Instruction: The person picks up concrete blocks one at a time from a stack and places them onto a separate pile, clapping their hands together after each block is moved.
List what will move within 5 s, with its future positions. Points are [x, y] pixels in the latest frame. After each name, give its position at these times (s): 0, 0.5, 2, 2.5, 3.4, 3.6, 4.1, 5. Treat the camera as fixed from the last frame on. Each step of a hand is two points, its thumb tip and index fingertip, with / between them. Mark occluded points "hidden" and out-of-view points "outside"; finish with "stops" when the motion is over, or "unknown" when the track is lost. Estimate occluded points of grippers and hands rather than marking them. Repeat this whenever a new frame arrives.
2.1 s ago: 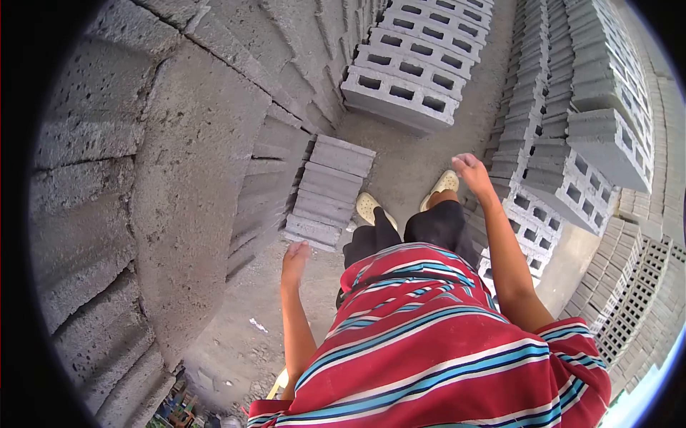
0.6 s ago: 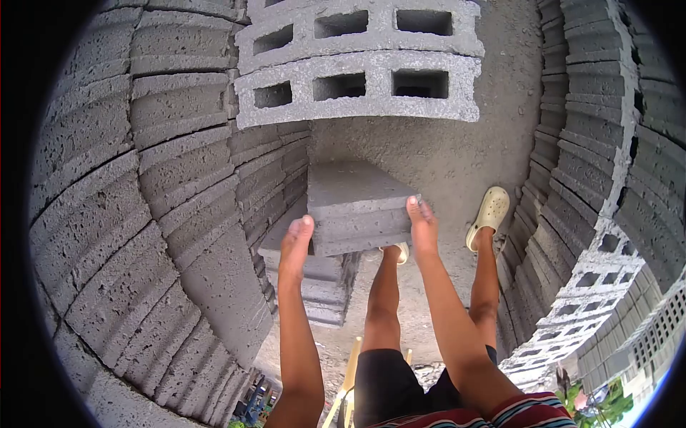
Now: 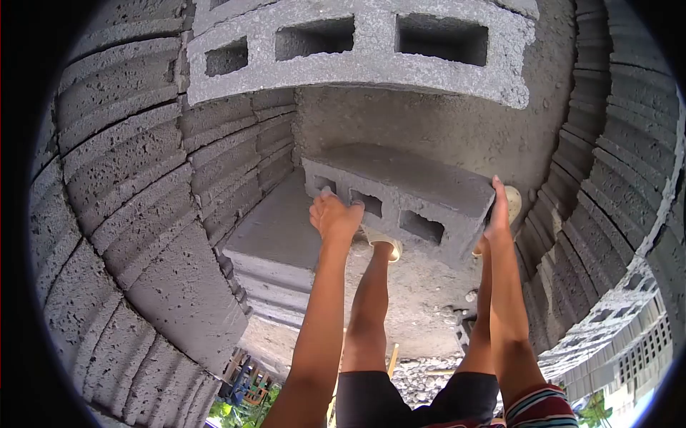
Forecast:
gray three-hole concrete block: [399, 203] [415, 197] [370, 122] [374, 125] [384, 135] [387, 137] [457, 108] [357, 111]
left hand: [356, 204]/[332, 194] [371, 192]/[350, 190] [341, 122]/[317, 125] [339, 116]/[319, 118] [335, 124]/[314, 115] [338, 111]/[316, 103] [332, 116]/[313, 113] [242, 258]/[248, 263]
right hand: [496, 179]/[474, 183] [512, 187]/[493, 189] [450, 123]/[434, 119] [454, 121]/[441, 115] [452, 130]/[439, 123] [463, 121]/[445, 114] [457, 119]/[445, 112] [456, 261]/[443, 259]

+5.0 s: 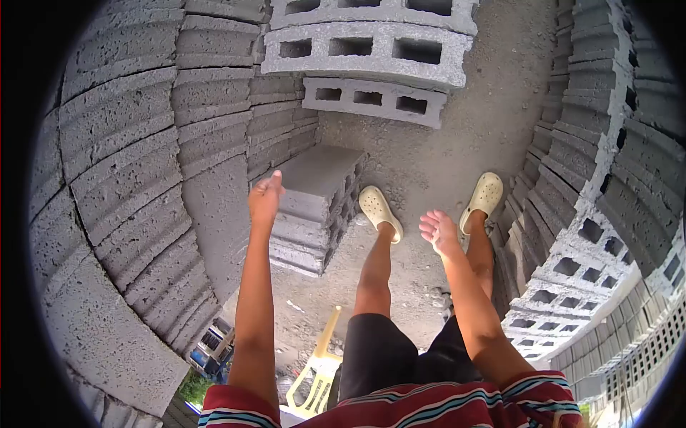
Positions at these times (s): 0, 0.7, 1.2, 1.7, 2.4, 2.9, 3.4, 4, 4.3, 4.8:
gray three-hole concrete block: [313, 180] [309, 181] [308, 179] [307, 182] [312, 180] [319, 191] [337, 193] [371, 178] [384, 174] [407, 171]
left hand: [279, 177]/[280, 185] [265, 187]/[256, 191] [272, 193]/[256, 193] [271, 193]/[256, 192] [263, 178]/[261, 190] [279, 185]/[274, 193] [304, 209]/[294, 195] [409, 187]/[388, 174] [363, 188]/[339, 183] [391, 170]/[376, 172]
right hand: [436, 210]/[427, 212] [306, 202]/[328, 199] [304, 199]/[331, 198] [304, 197]/[329, 194] [310, 197]/[333, 194] [327, 203]/[352, 195] [355, 204]/[386, 207] [391, 185]/[427, 169] [410, 183]/[440, 162] [454, 169]/[461, 157]

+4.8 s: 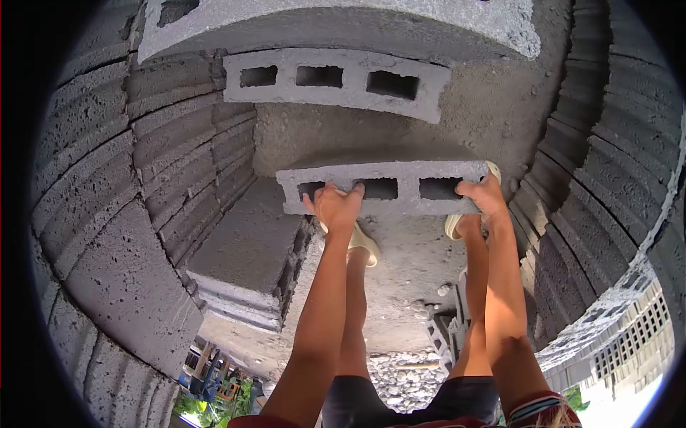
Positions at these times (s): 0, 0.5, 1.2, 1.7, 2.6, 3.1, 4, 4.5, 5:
gray three-hole concrete block: [384, 185] [379, 180] [322, 139] [321, 135] [312, 132] stops
left hand: [361, 186]/[338, 190] [363, 190]/[346, 196] [298, 146]/[279, 148] [295, 134]/[279, 139] [277, 146]/[255, 134] [190, 304]/[186, 289] [204, 275]/[200, 269] [219, 329]/[205, 311] [231, 351]/[222, 337]
right hand: [459, 186]/[465, 164] [456, 182]/[462, 174] [397, 161]/[418, 156] [393, 145]/[409, 144] [391, 149]/[423, 144] [249, 304]/[283, 286] [252, 300]/[287, 276] [255, 299]/[276, 281] [259, 291]/[277, 277]

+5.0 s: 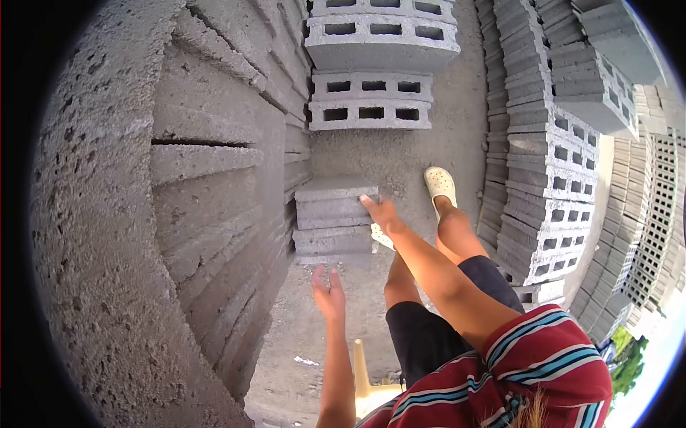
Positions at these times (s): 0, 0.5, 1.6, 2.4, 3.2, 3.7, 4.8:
gray three-hole concrete block: [336, 200] [330, 201] [400, 173] [403, 176] [369, 153] [367, 152] [368, 144]
left hand: [334, 273]/[318, 268] [301, 192]/[294, 205] [444, 163]/[432, 165] [395, 178]/[379, 187] [357, 145]/[341, 148] [355, 145]/[347, 151] [330, 246]/[310, 249]
right hand: [362, 198]/[367, 198] [367, 190]/[371, 199] [432, 153]/[447, 163] [448, 160]/[459, 153] [413, 145]/[424, 143] [411, 144]/[421, 142] [447, 168]/[451, 168]

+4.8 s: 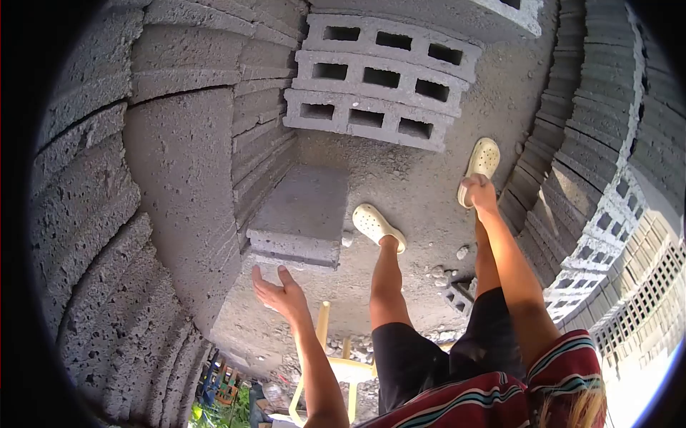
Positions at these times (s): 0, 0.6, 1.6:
left hand: [283, 264]/[259, 263] [293, 336]/[286, 326] [299, 296]/[299, 282]
right hand: [463, 178]/[470, 176] [483, 321]/[479, 323] [461, 385]/[457, 382]

